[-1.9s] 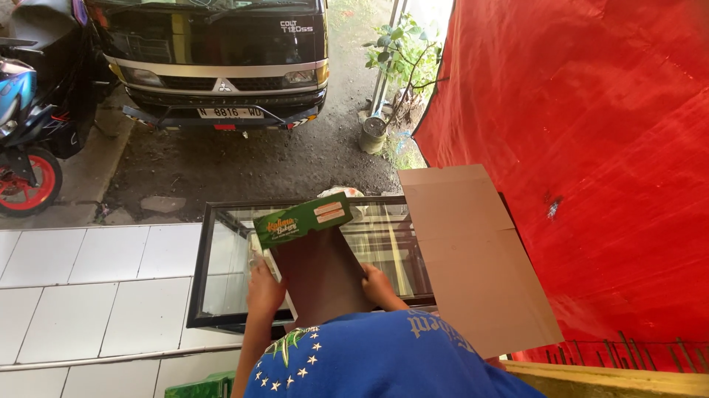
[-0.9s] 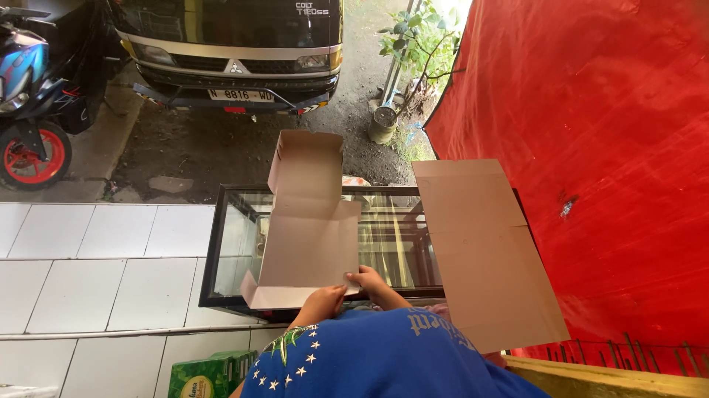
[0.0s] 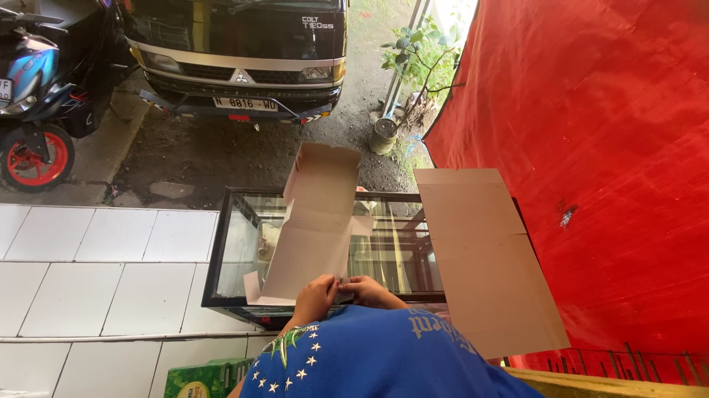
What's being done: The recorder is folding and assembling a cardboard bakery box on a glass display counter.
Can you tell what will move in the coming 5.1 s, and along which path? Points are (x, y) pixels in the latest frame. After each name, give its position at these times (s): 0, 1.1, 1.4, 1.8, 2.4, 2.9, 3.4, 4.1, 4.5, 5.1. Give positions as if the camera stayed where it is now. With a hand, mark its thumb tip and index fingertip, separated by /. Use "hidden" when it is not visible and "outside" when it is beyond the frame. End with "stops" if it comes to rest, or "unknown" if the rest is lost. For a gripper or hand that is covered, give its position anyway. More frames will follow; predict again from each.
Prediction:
left hand: (337, 283)/(333, 285) (346, 291)/(340, 292) (348, 295)/(343, 293) (348, 286)/(343, 285) (331, 287)/(329, 289) (341, 290)/(345, 287) (346, 289)/(351, 289) (351, 292)/(347, 284) (297, 277)/(279, 266) (312, 282)/(295, 303)
right hand: (342, 284)/(339, 287) (347, 287)/(344, 288) (350, 291)/(346, 291) (350, 279)/(351, 282) (335, 291)/(337, 291) (345, 286)/(346, 289) (344, 286)/(343, 291) (347, 291)/(349, 288) (364, 281)/(370, 286) (370, 273)/(375, 274)

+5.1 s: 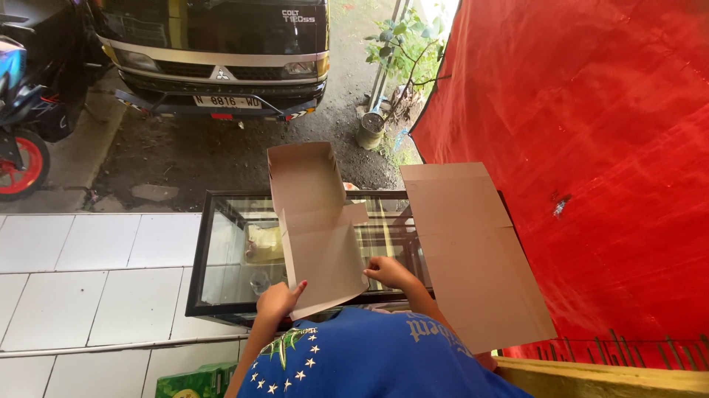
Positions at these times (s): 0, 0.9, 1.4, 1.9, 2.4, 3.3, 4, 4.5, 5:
green cardboard bakery box: (316, 229) (326, 221) (321, 218) (323, 219) (321, 218) (321, 218) (331, 218) stops
left hand: (306, 284)/(290, 305) (300, 285)/(303, 286) (302, 283)/(308, 283) (302, 285)/(305, 287) (303, 282)/(306, 285) (301, 281)/(306, 281) (317, 283)/(307, 277) (313, 280)/(310, 278) (305, 283)/(303, 283)
right hand: (364, 273)/(369, 273) (327, 306)/(326, 302) (332, 292)/(334, 288) (333, 291)/(335, 287) (334, 295)/(335, 291) (337, 286)/(336, 285) (330, 296)/(327, 291) (330, 292)/(319, 283) (325, 295)/(314, 284)

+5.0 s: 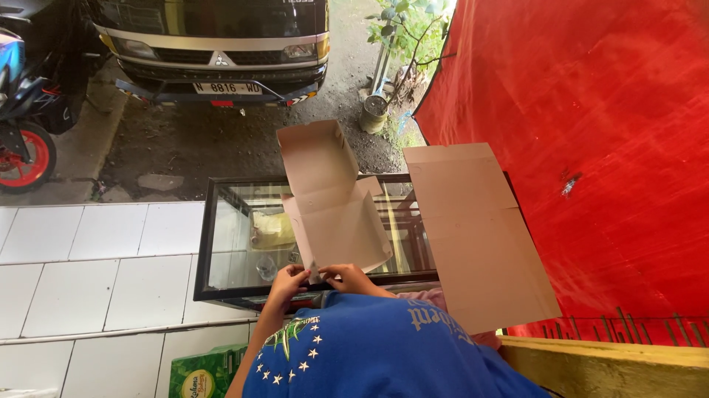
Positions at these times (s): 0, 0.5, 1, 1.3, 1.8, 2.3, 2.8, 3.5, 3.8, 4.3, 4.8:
green cardboard bakery box: (331, 201) (331, 205) (332, 211) (332, 211) (330, 212) (328, 212) (328, 218) (346, 223) (353, 217) (351, 226) (342, 218)
left hand: (309, 270)/(306, 269) (311, 277)/(310, 278) (314, 284)/(314, 284) (316, 276)/(307, 281) (317, 282)/(309, 283) (306, 272)/(296, 265) (296, 238)/(291, 222) (312, 243)/(314, 222) (312, 243)/(310, 230) (315, 243)/(315, 239) (310, 243)/(306, 246)
right hand: (328, 281)/(318, 270) (323, 272)/(324, 269) (320, 287)/(319, 287) (315, 284)/(313, 286) (316, 288)/(310, 287) (316, 288)/(314, 286) (316, 296)/(313, 296) (312, 208)/(314, 195) (322, 222)/(324, 213) (330, 205)/(330, 202) (315, 237)/(315, 231)

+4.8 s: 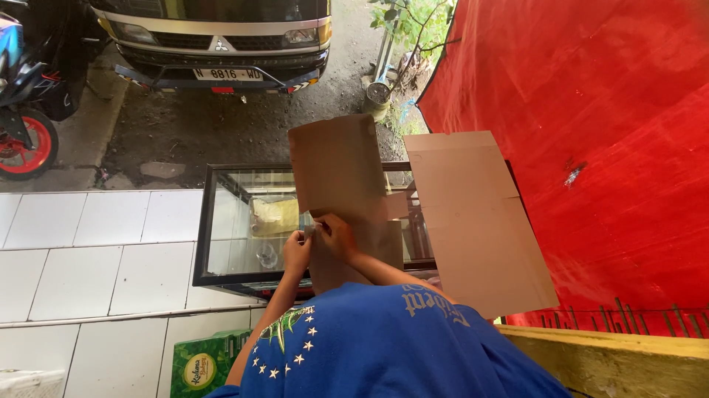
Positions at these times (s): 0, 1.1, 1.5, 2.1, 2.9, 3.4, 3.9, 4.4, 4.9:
green cardboard bakery box: (345, 208) (352, 214) (349, 213) (351, 236) (347, 222) (346, 215) (345, 216) (356, 246) (356, 245)
left hand: (312, 232)/(308, 236) (307, 234)/(307, 223) (310, 231)/(306, 223) (301, 238)/(301, 222) (304, 235)/(304, 229) (304, 241)/(308, 226) (302, 234)/(287, 224) (302, 237)/(298, 233) (307, 236)/(305, 233)
right hand: (317, 226)/(317, 220) (359, 199)/(374, 180) (380, 191)/(385, 186) (385, 215)/(392, 210) (324, 234)/(325, 223) (313, 221)/(311, 216) (309, 225)/(307, 221) (316, 225)/(314, 218) (399, 224)/(393, 215)

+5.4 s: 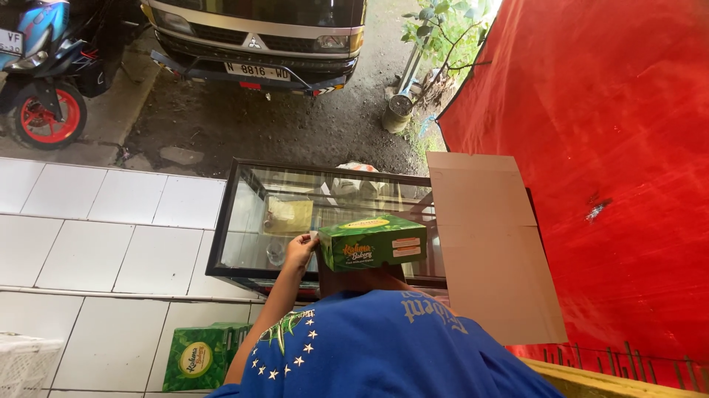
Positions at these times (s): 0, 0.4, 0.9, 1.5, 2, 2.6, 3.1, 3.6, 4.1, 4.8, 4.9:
green cardboard bakery box: (369, 251) (369, 248) (368, 248) (367, 250) (368, 250) (335, 247) (314, 246) (316, 244) (313, 252) (293, 246) (289, 242)
left hand: (319, 237)/(317, 233) (316, 235)/(315, 236) (318, 238)/(316, 237) (315, 243)/(315, 236) (330, 255)/(314, 227) (293, 247)/(282, 224) (278, 248)/(257, 226) (301, 289)/(297, 285) (341, 254)/(333, 238) (330, 225)/(325, 227) (325, 220)/(321, 226)
right hand: (421, 262)/(417, 248) (423, 263)/(418, 246) (405, 287)/(401, 267) (400, 299)/(397, 275) (323, 264)/(324, 241) (346, 254)/(344, 242) (348, 258)/(350, 241) (349, 250)/(351, 234) (343, 254)/(344, 246) (344, 269)/(334, 242) (344, 271)/(333, 244)

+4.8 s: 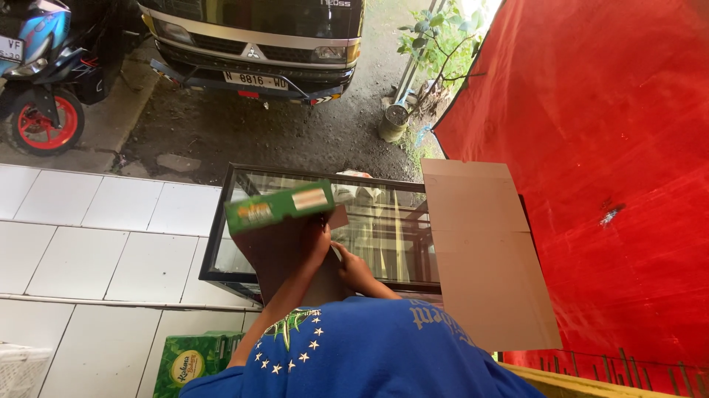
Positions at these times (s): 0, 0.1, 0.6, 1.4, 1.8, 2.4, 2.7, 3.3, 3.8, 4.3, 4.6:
green cardboard bakery box: (290, 243) (287, 239) (289, 239) (289, 236) (294, 236) (301, 233) (303, 231) (303, 229) (305, 232) stops
left hand: (328, 223)/(323, 225) (323, 218)/(319, 224) (328, 222)/(326, 217) (330, 220)/(326, 219) (337, 228)/(329, 228) (338, 236)/(334, 226) (338, 240)/(337, 226) (337, 244)/(336, 227) (336, 247)/(334, 230) stops
right hand: (341, 266)/(331, 239) (341, 268)/(331, 242) (341, 271)/(332, 241) (340, 267)/(331, 240) (337, 234)/(337, 224) (340, 210)/(341, 208) (335, 206)/(340, 206) (325, 202)/(330, 200) (318, 200)/(325, 183) (329, 197)/(333, 184) (334, 197)/(336, 184)

